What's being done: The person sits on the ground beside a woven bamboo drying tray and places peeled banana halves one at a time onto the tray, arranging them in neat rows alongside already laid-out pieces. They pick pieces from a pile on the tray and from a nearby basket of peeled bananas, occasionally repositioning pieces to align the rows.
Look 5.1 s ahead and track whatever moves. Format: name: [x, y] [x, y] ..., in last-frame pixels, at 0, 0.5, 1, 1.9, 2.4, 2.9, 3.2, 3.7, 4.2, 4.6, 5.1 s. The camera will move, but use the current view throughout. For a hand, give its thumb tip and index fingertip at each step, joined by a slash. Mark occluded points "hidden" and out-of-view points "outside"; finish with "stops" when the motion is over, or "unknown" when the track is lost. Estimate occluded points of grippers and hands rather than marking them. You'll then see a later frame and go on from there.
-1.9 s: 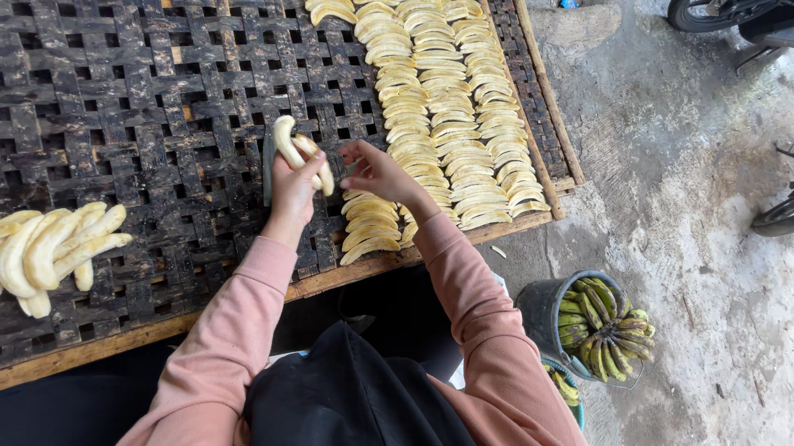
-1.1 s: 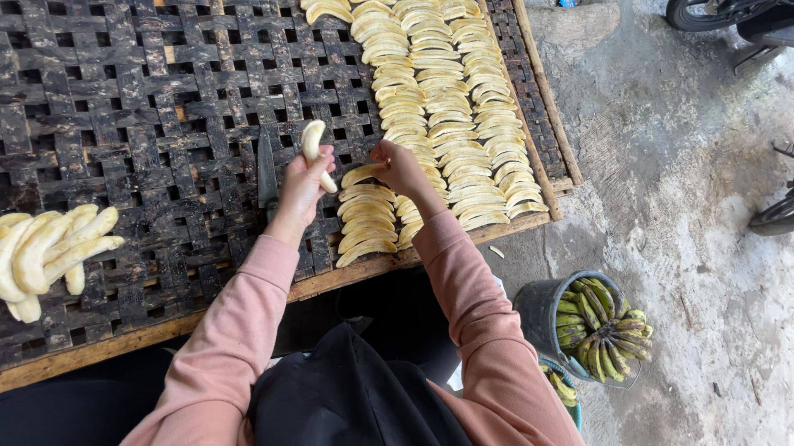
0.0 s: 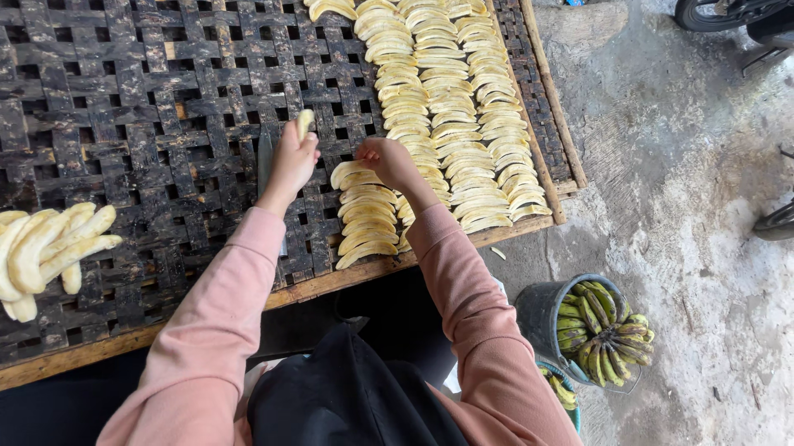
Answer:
peeled banana slice: [304, 124] [372, 148] [352, 149] [352, 149] [352, 149] [352, 149] hidden hidden hidden hidden hidden
peeled banana slice: hidden hidden hidden outside [282, 112] [361, 131] [345, 136] [352, 133] stops
peeled banana slice: hidden hidden hidden hidden hidden hidden hidden hidden outside [84, 213] [263, 147]
left hand: [315, 133]/[310, 122] [374, 142]/[372, 137] [294, 150]/[290, 131] outside [74, 201]/[2, 180] [46, 232]/[14, 216] [20, 219]/outside outside outside [83, 179]/[105, 171] [163, 200]/[173, 193]
right hand: [361, 165]/[359, 158] [399, 147]/[399, 139] [379, 148]/[367, 137] [10, 240]/outside [291, 107]/[279, 99] [362, 126]/[356, 119] [339, 125]/[333, 111] [72, 246]/[0, 251] [71, 186]/[45, 156] [126, 216]/[83, 175] [287, 136]/[275, 131]

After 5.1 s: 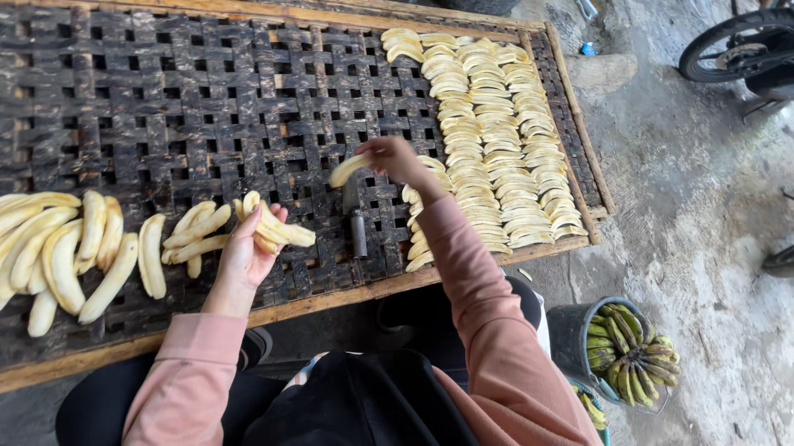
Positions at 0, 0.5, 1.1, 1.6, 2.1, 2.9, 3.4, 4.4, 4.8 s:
peeled banana slice: [350, 166] [418, 155] [426, 149] [426, 149] [426, 149] hidden hidden hidden hidden
peeled banana slice: [264, 219] [287, 215] [366, 199] [414, 143] [419, 142] [419, 142] hidden hidden hidden
peeled banana slice: hidden hidden [379, 222] [364, 188] [361, 170] [404, 134] [403, 136] [417, 139] [417, 139]
peeled banana slice: hidden hidden hidden [356, 184] [352, 170] [357, 180] [362, 180] [411, 132] [408, 134]
peeled banana slice: hidden hidden hidden [340, 187] [345, 183] [344, 178] [348, 178] [391, 126] [391, 109]
peeled banana slice: hidden hidden hidden [336, 185] [342, 182] [341, 177] [346, 177] [389, 123] [387, 107]
left hand: [256, 208]/[262, 202] [274, 207]/[288, 197] [353, 184]/[369, 185] [350, 185]/[348, 162] [354, 170]/[354, 165] [350, 168]/[353, 161] [357, 169]/[358, 161] [404, 129]/[387, 119] [391, 100]/[398, 95]
right hand: [363, 158]/[353, 154] [424, 150]/[423, 144] [372, 181]/[359, 173] [424, 135]/[421, 133] [370, 182]/[363, 160] [393, 142]/[391, 129] [388, 146]/[384, 132] [423, 128]/[418, 121] [398, 122]/[402, 98]

